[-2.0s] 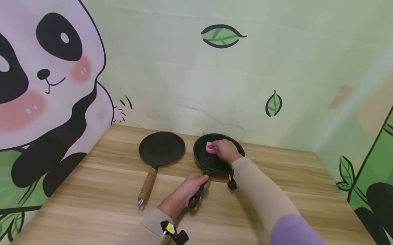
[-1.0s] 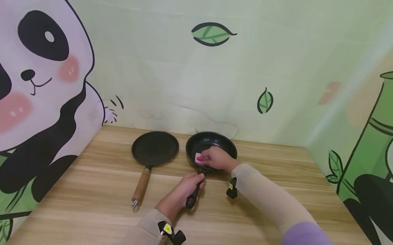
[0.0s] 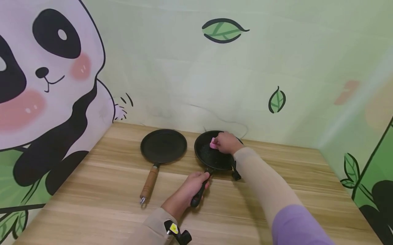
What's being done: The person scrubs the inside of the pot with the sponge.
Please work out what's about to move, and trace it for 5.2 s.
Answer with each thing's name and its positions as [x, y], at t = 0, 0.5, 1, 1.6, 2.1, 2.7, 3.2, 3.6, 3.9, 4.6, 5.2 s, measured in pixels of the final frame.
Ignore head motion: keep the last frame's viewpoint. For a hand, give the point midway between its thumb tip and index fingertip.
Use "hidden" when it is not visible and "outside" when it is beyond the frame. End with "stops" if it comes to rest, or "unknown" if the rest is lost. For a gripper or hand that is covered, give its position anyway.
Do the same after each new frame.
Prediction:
pink sponge: [214, 144] [221, 146] [227, 149] [232, 157] [227, 165] [206, 158] [206, 146] [207, 157] [208, 158] [214, 155] [217, 149]
right hand: [210, 143] [218, 145] [224, 148] [228, 156] [224, 164] [204, 157] [203, 145] [206, 157] [207, 157] [213, 156] [217, 148]

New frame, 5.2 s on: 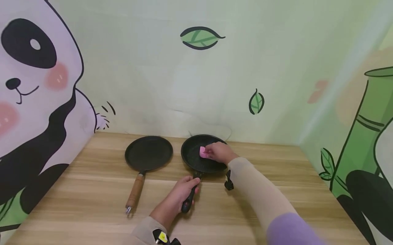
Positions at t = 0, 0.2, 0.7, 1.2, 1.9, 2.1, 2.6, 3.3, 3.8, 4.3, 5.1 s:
pink sponge: [203, 152] [203, 151] [197, 161] [199, 150] [197, 147] [196, 149] [191, 160] [198, 162] [190, 156] [199, 147] [211, 155]
right hand: [203, 151] [202, 152] [196, 162] [197, 151] [195, 148] [195, 150] [192, 160] [199, 161] [192, 155] [196, 147] [208, 154]

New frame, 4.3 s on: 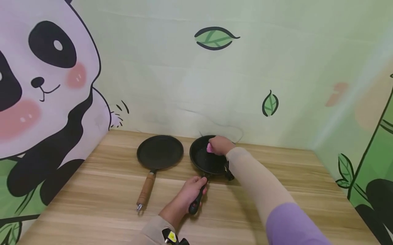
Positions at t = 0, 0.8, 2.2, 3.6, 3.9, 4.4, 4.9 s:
pink sponge: [209, 148] [222, 156] [212, 151] [234, 135] [241, 136] [245, 138] [251, 139]
left hand: [203, 176] [204, 176] [205, 176] [214, 180] stops
right hand: [207, 147] [219, 155] [212, 152] [231, 139] [237, 141] [242, 142] [246, 143]

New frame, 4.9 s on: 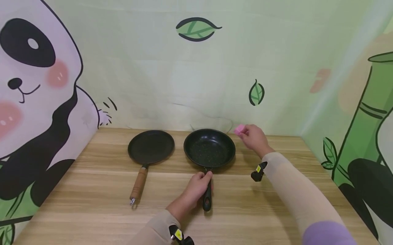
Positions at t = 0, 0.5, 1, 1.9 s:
pink sponge: [240, 130] [246, 131] [251, 134] [256, 150]
left hand: [207, 172] [196, 167] [177, 151] [156, 140]
right hand: [235, 134] [241, 135] [245, 136] [248, 145]

